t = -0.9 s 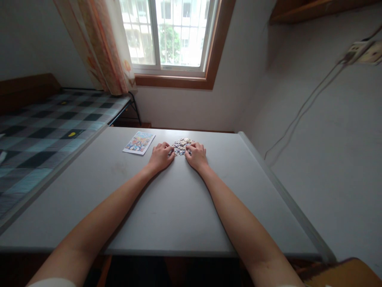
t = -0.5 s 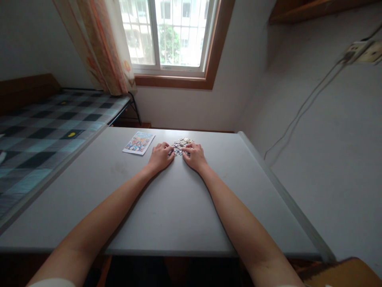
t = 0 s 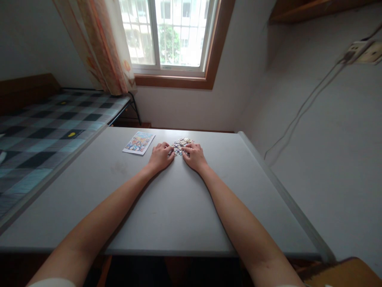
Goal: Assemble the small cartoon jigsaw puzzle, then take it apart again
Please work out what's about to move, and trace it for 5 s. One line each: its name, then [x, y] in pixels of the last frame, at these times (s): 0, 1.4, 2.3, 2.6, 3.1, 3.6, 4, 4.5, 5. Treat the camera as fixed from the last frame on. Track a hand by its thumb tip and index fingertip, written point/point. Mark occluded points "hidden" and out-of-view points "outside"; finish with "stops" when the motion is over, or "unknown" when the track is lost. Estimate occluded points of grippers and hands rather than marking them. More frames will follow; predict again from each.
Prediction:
right hand: [182, 153]/[180, 150] [183, 153]/[180, 150] [183, 153]/[179, 151] [182, 153]/[179, 151] [183, 153]/[179, 152] [184, 152]/[180, 149] [189, 147]/[186, 145] [181, 153]/[178, 149] [182, 153]/[179, 152]

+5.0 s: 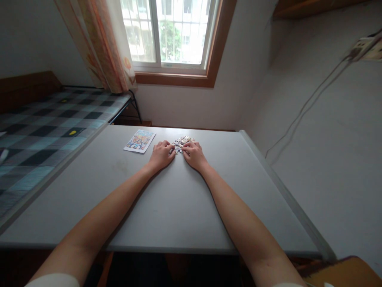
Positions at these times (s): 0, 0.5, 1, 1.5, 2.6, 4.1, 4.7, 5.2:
left hand: [175, 151]/[175, 149] [175, 151]/[175, 149] [175, 151]/[175, 149] [175, 151]/[175, 149] [175, 151]/[176, 148] [185, 164]/[189, 153] [184, 162]/[186, 152] [170, 148]/[172, 144]
right hand: [183, 151]/[179, 151] [197, 145]/[194, 143] [181, 152]/[178, 148] [182, 149]/[181, 147] [198, 147]/[193, 150] [190, 153]/[192, 155] [188, 152]/[189, 153] [198, 146]/[197, 148]

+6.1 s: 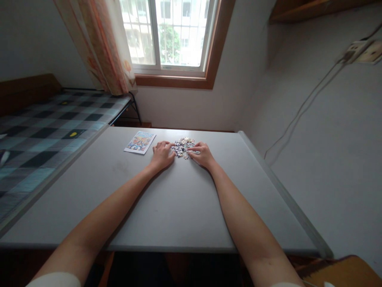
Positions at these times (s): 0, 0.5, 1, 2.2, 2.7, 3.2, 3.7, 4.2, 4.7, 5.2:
left hand: [174, 151]/[176, 146] [175, 152]/[176, 147] [175, 152]/[176, 147] [185, 163]/[188, 156] [184, 159]/[186, 149] [184, 159]/[186, 149] [181, 155]/[181, 151] stops
right hand: [189, 152]/[188, 150] [189, 153]/[190, 152] [191, 152]/[191, 151] [193, 147]/[194, 143] [186, 146]/[188, 144] [194, 143]/[194, 142] [180, 150]/[179, 146] [182, 150]/[181, 146] [183, 149]/[183, 146] [193, 144]/[190, 143]

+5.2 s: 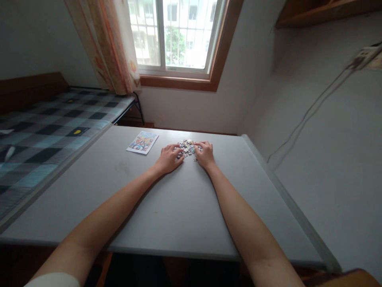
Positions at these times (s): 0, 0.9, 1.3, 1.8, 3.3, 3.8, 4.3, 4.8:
right hand: [195, 146]/[192, 145] [189, 150]/[186, 149] [187, 152]/[185, 153] [190, 149]/[189, 145] [188, 150]/[189, 143] [187, 151]/[190, 143] [186, 151]/[190, 143] [184, 152]/[186, 144]

